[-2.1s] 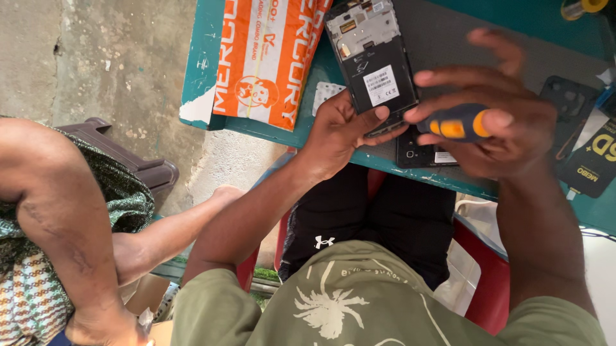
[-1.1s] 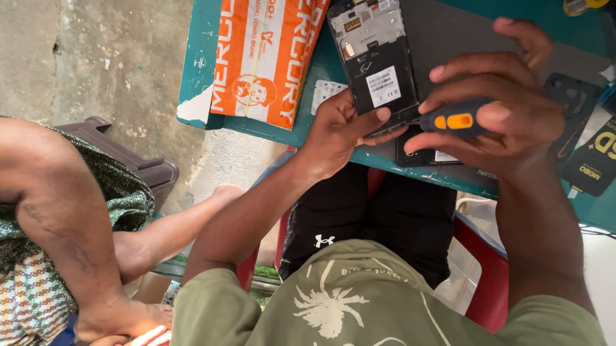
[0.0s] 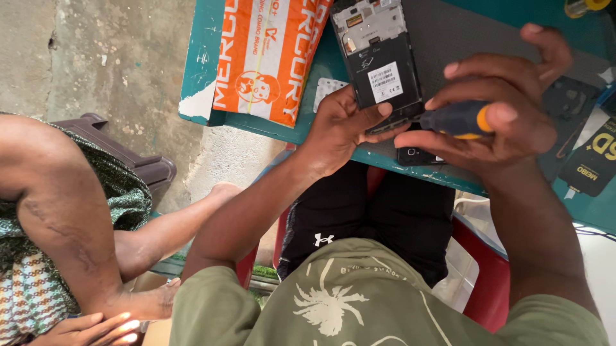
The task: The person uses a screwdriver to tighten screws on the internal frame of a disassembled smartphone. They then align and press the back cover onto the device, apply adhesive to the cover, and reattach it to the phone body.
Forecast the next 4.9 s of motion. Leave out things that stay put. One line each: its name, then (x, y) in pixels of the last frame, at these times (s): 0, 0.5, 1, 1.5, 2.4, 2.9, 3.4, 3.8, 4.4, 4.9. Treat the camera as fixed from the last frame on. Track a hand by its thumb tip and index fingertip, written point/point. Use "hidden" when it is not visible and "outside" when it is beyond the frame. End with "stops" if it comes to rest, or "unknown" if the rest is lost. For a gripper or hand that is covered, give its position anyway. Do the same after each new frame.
dark blue and orange screwdriver: (454, 119) (461, 117) (459, 125) (454, 120) (453, 116) (472, 106) (474, 126) (468, 128) (458, 122) (444, 131)
right hand: (403, 141)/(494, 110) (424, 129)/(485, 105) (427, 131)/(475, 104) (420, 141)/(482, 107) (422, 122)/(474, 89) (453, 132)/(498, 83) (505, 119)/(441, 114) (442, 132)/(465, 116) (413, 138)/(485, 119) (403, 137)/(450, 113)

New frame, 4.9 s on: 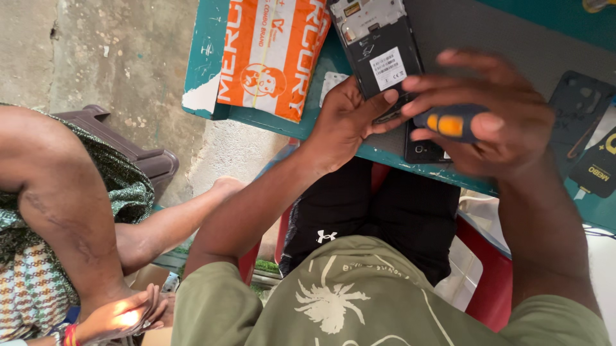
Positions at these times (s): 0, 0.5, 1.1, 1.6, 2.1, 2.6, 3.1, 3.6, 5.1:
black phone frame with white label: (378, 53) (379, 55) (381, 53) (385, 56) (386, 56) (402, 46) (427, 36) (421, 43) (418, 41)
dark blue and orange screwdriver: (447, 123) (451, 109) (450, 102) (461, 110) (452, 122) (461, 95) (474, 90) (484, 101) (474, 98)
left hand: (391, 94)/(399, 79) (388, 99)/(397, 79) (390, 96)/(402, 74) (393, 100)/(404, 79) (391, 99)/(401, 80) (406, 92)/(416, 68) (420, 83)/(429, 54) (419, 86)/(427, 63) (418, 87)/(427, 63)
right hand: (405, 131)/(453, 102) (400, 134)/(493, 91) (421, 116)/(477, 85) (416, 134)/(491, 85) (411, 155)/(486, 111) (437, 115)/(492, 70) (437, 118)/(495, 72) (439, 128)/(500, 83) (429, 129)/(491, 78)

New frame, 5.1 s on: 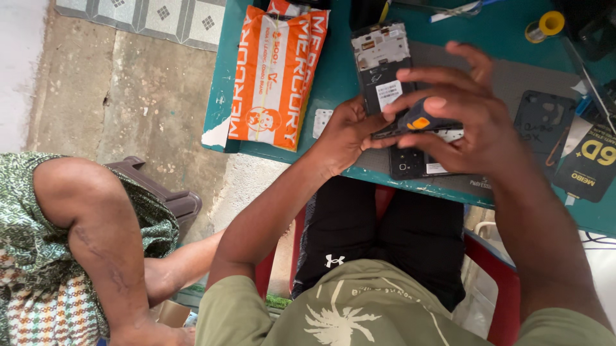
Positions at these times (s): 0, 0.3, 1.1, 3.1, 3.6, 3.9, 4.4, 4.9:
dark grey phone back cover: (542, 132) (542, 132) (542, 132) (542, 132) (542, 132) (542, 132) (529, 139) (584, 136)

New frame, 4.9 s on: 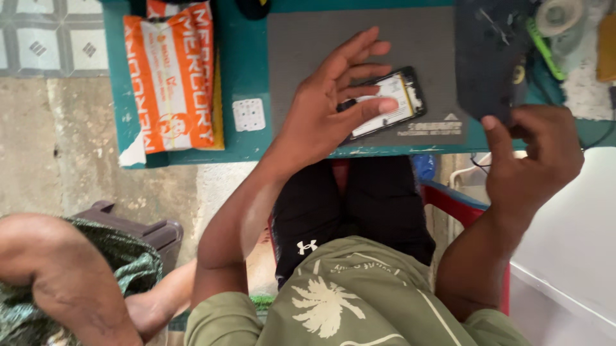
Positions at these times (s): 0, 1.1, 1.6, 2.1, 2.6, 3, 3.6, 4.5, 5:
dark grey phone back cover: (489, 60) (357, 114) (357, 111) stops
left hand: (387, 110)/(369, 35) (335, 164)/(309, 109) (333, 167)/(310, 113) (334, 165)/(312, 113) (331, 159)/(312, 114) (333, 161)/(316, 118) stops
right hand: (487, 122)/(505, 118) (414, 136)/(414, 80) (419, 141)/(414, 98) (420, 137)/(414, 99) (418, 137)/(413, 99) (416, 135)/(413, 101) (376, 148)/(357, 140) (392, 141)/(374, 134) (414, 125)/(402, 123)

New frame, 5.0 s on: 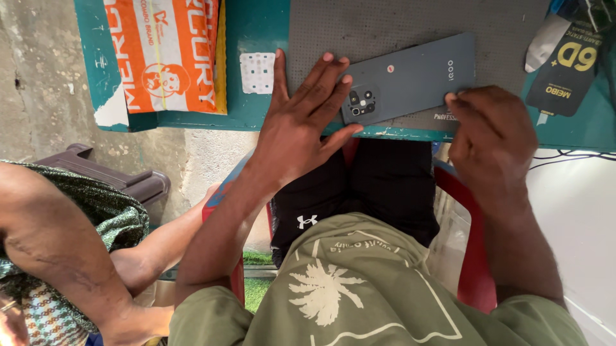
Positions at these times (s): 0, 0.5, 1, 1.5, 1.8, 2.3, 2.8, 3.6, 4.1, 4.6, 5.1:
dark grey phone back cover: (409, 80) (408, 82) (402, 82) (386, 87) (395, 83) (402, 81) (405, 79) (406, 82) stops
right hand: (464, 105)/(452, 102) (475, 100)/(457, 77) (469, 80)/(449, 52) (416, 89)/(392, 70) (374, 97)/(355, 83) (441, 70)/(444, 38) (416, 91)/(420, 45) (432, 122)/(428, 37) (441, 125)/(422, 45) (428, 110)/(434, 45) (425, 105)/(421, 48)

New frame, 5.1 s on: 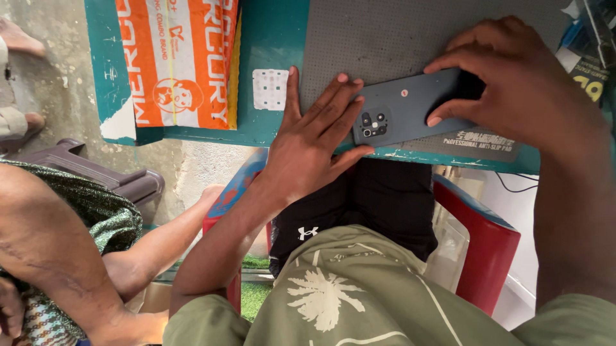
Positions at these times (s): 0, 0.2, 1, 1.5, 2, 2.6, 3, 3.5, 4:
dark grey phone back cover: (421, 107) (422, 107) (435, 120) (432, 144) (423, 141) (423, 140) (421, 137) (416, 121) (419, 116)
left hand: (370, 154)/(359, 103) (370, 153)/(359, 102) (371, 157)/(366, 108) (367, 171)/(378, 160) (362, 177)/(376, 166) (360, 176)/(373, 164) (361, 166)/(372, 161) (355, 150)/(364, 137) (352, 132)/(354, 108)
right hand: (439, 127)/(438, 72) (437, 127)/(437, 75) (444, 136)/(465, 94) (464, 159)/(468, 139) (443, 150)/(444, 100) (449, 142)/(429, 99) (443, 142)/(431, 94) (436, 148)/(432, 85) (428, 157)/(427, 71)

